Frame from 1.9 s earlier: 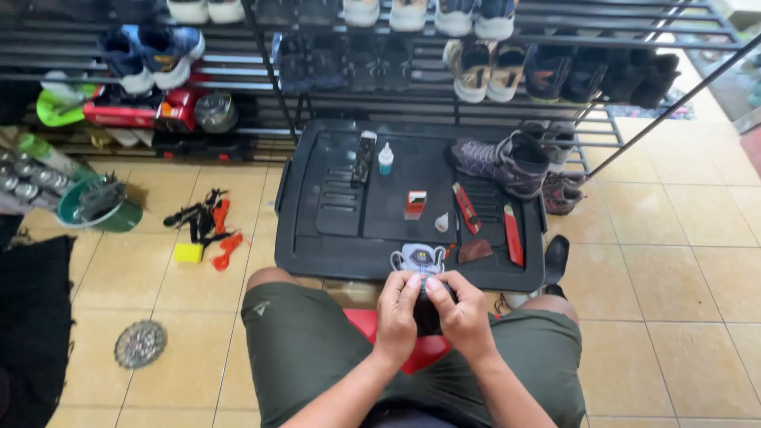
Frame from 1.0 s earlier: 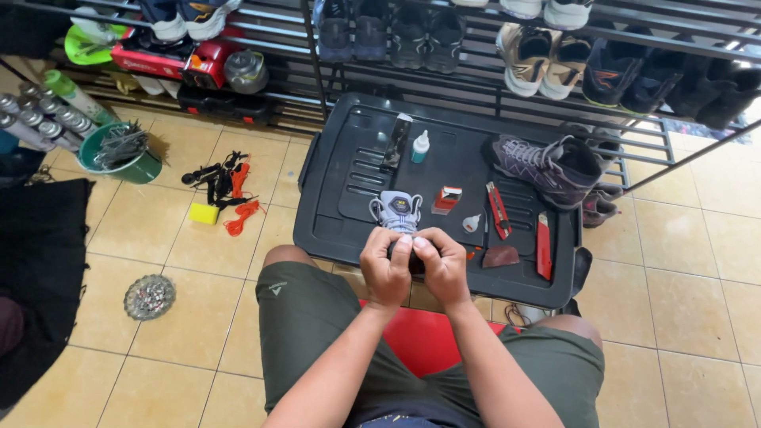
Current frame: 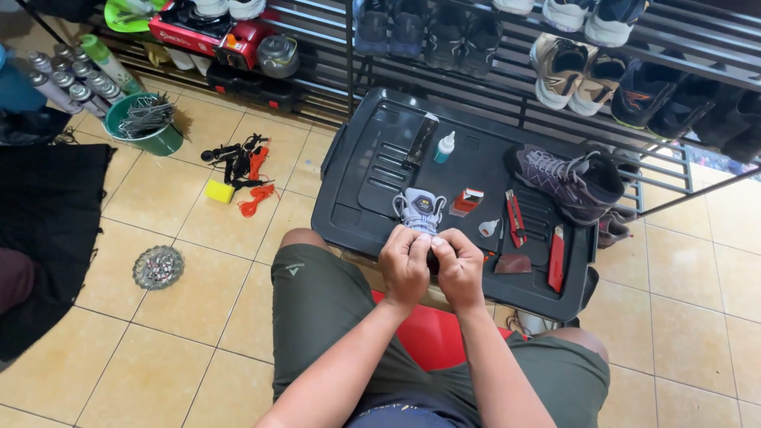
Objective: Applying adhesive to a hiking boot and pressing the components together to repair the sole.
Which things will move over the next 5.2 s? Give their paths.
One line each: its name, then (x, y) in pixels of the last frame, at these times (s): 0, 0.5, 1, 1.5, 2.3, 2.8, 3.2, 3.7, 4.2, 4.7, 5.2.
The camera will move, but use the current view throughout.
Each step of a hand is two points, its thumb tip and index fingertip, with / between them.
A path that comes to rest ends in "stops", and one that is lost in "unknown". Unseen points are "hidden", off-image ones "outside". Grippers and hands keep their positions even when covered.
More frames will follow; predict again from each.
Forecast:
purple hiking boot: (423, 231) (425, 222) (430, 225) (433, 229) (435, 230) (441, 217) (441, 229) (430, 225) (435, 233) (423, 236) (428, 241)
left hand: (422, 233)/(427, 250) (423, 201)/(426, 215) (426, 172)/(431, 187) (429, 178)/(436, 190) (432, 179)/(440, 191) (432, 191)/(435, 203) (437, 176)/(443, 189) (431, 172)/(435, 186) (435, 180)/(439, 198) (416, 231)/(416, 248) (422, 246)/(419, 265)
right hand: (437, 236)/(430, 247) (440, 206)/(435, 220) (442, 177)/(438, 191) (446, 181)/(439, 193) (449, 183)/(437, 192) (453, 193)/(448, 212) (456, 180)/(442, 190) (439, 181)/(434, 185) (451, 182)/(439, 195) (434, 233)/(430, 248) (440, 250)/(435, 265)

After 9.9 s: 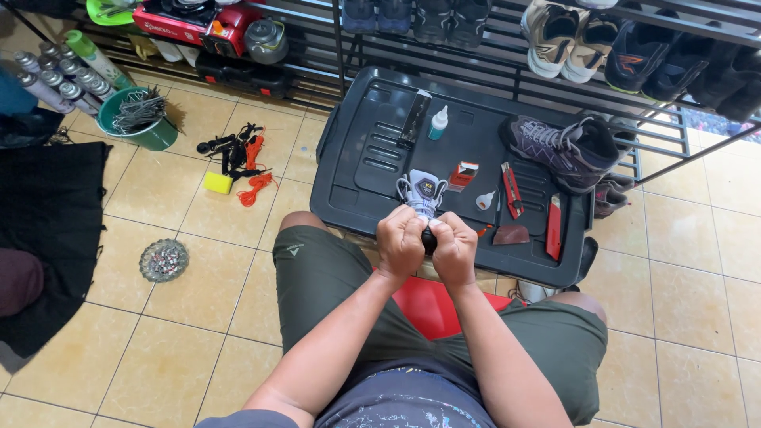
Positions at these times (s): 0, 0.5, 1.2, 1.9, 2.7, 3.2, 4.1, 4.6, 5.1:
purple hiking boot: (426, 213) (426, 212) (468, 301) (475, 300) (437, 278) (438, 265) (445, 269) (425, 241) (446, 259)
left hand: (418, 218)/(416, 235) (417, 217)/(415, 234) (439, 212)/(448, 238) (457, 243)/(459, 199) (393, 224)/(390, 195) (393, 222)/(380, 201) (433, 241)/(423, 201) (363, 209)/(344, 198) (370, 204)/(406, 241)
right hand: (437, 222)/(433, 236) (437, 222)/(431, 234) (548, 249)/(535, 220) (532, 289)/(475, 262) (529, 252)/(453, 249) (505, 254)/(497, 239) (493, 251)/(487, 258) (480, 254)/(466, 234) (483, 271)/(485, 257)

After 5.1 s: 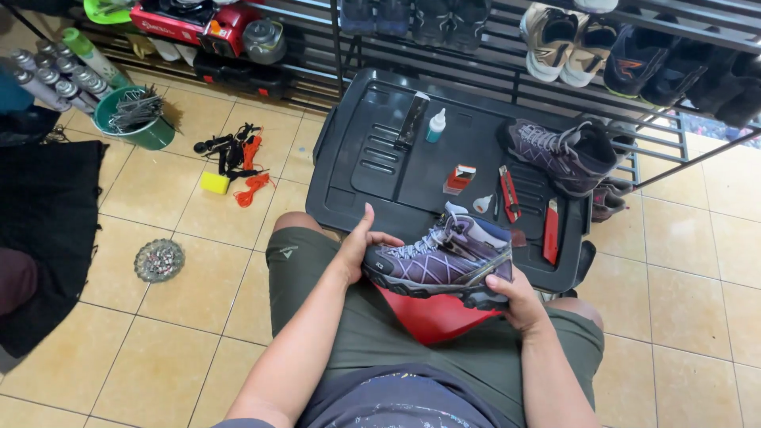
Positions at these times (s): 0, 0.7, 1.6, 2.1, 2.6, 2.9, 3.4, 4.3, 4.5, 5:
purple hiking boot: (442, 262) (443, 266) (446, 265) (443, 269) (433, 269) (440, 267) (461, 271) (449, 263) stops
left hand: (366, 205)/(402, 243) (370, 207)/(397, 247) (402, 226)/(401, 252) (408, 245)/(398, 251) (401, 221)/(392, 236) (438, 207)/(417, 210) (459, 209)/(450, 215) (437, 205)/(425, 210) (440, 208)/(427, 214) (441, 211)/(426, 214)
right hand: (480, 274)/(482, 260) (475, 281)/(479, 268) (478, 288)/(484, 259) (470, 300)/(478, 249) (496, 263)/(496, 245) (520, 258)/(489, 279) (514, 260)/(506, 263) (480, 278)/(509, 243) (484, 283)/(513, 239) (512, 274)/(524, 238)

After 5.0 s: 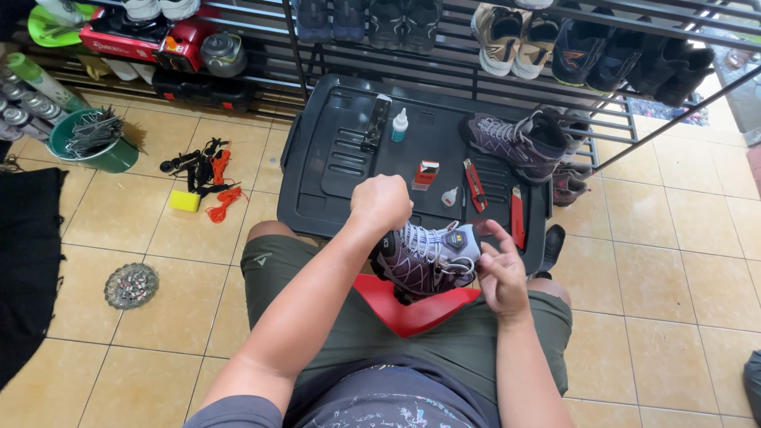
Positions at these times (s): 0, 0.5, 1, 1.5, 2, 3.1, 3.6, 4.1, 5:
purple hiking boot: (423, 258) (415, 254) (414, 249) (416, 250) (423, 249) (419, 285) (416, 286) (418, 288) (424, 291)
left hand: (408, 203)/(395, 208) (407, 193)/(384, 202) (372, 184)/(394, 182) (388, 193)/(402, 196) (414, 197)/(422, 206) (412, 243)/(401, 266) (414, 245)/(407, 265) (419, 249)/(407, 267) (425, 251)/(422, 268)
right hand: (481, 258)/(491, 223) (429, 290)/(457, 220) (433, 287)/(460, 225) (435, 288)/(463, 224) (421, 264)/(448, 214) (424, 270)/(418, 273) (426, 271)/(420, 276) (425, 270)/(419, 245) (433, 259)/(418, 251)

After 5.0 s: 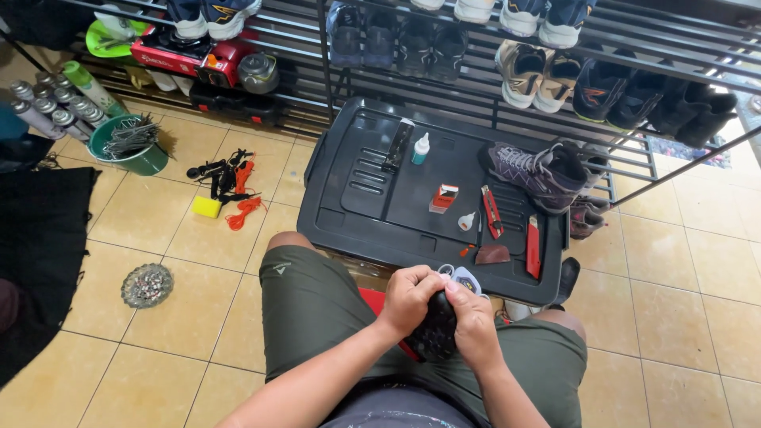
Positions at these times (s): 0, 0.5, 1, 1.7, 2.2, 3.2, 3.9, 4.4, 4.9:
purple hiking boot: (439, 317) (437, 314) (437, 317) (440, 318) (436, 317) (445, 286) (415, 315) (412, 326) (414, 330)
left hand: (442, 277)/(438, 294) (441, 276)/(438, 265) (439, 277)/(442, 288) (442, 277)/(442, 289) (441, 275)/(442, 285) (457, 331)/(413, 241) (424, 279)/(446, 271) (392, 301)/(407, 298) (386, 288)/(402, 287)
right hand: (449, 286)/(434, 277) (449, 286)/(438, 269) (448, 286)/(431, 292) (450, 285)/(428, 283) (449, 282)/(430, 284) (466, 253)/(456, 234) (494, 225)/(457, 223) (484, 249)/(461, 237) (499, 271)/(463, 255)

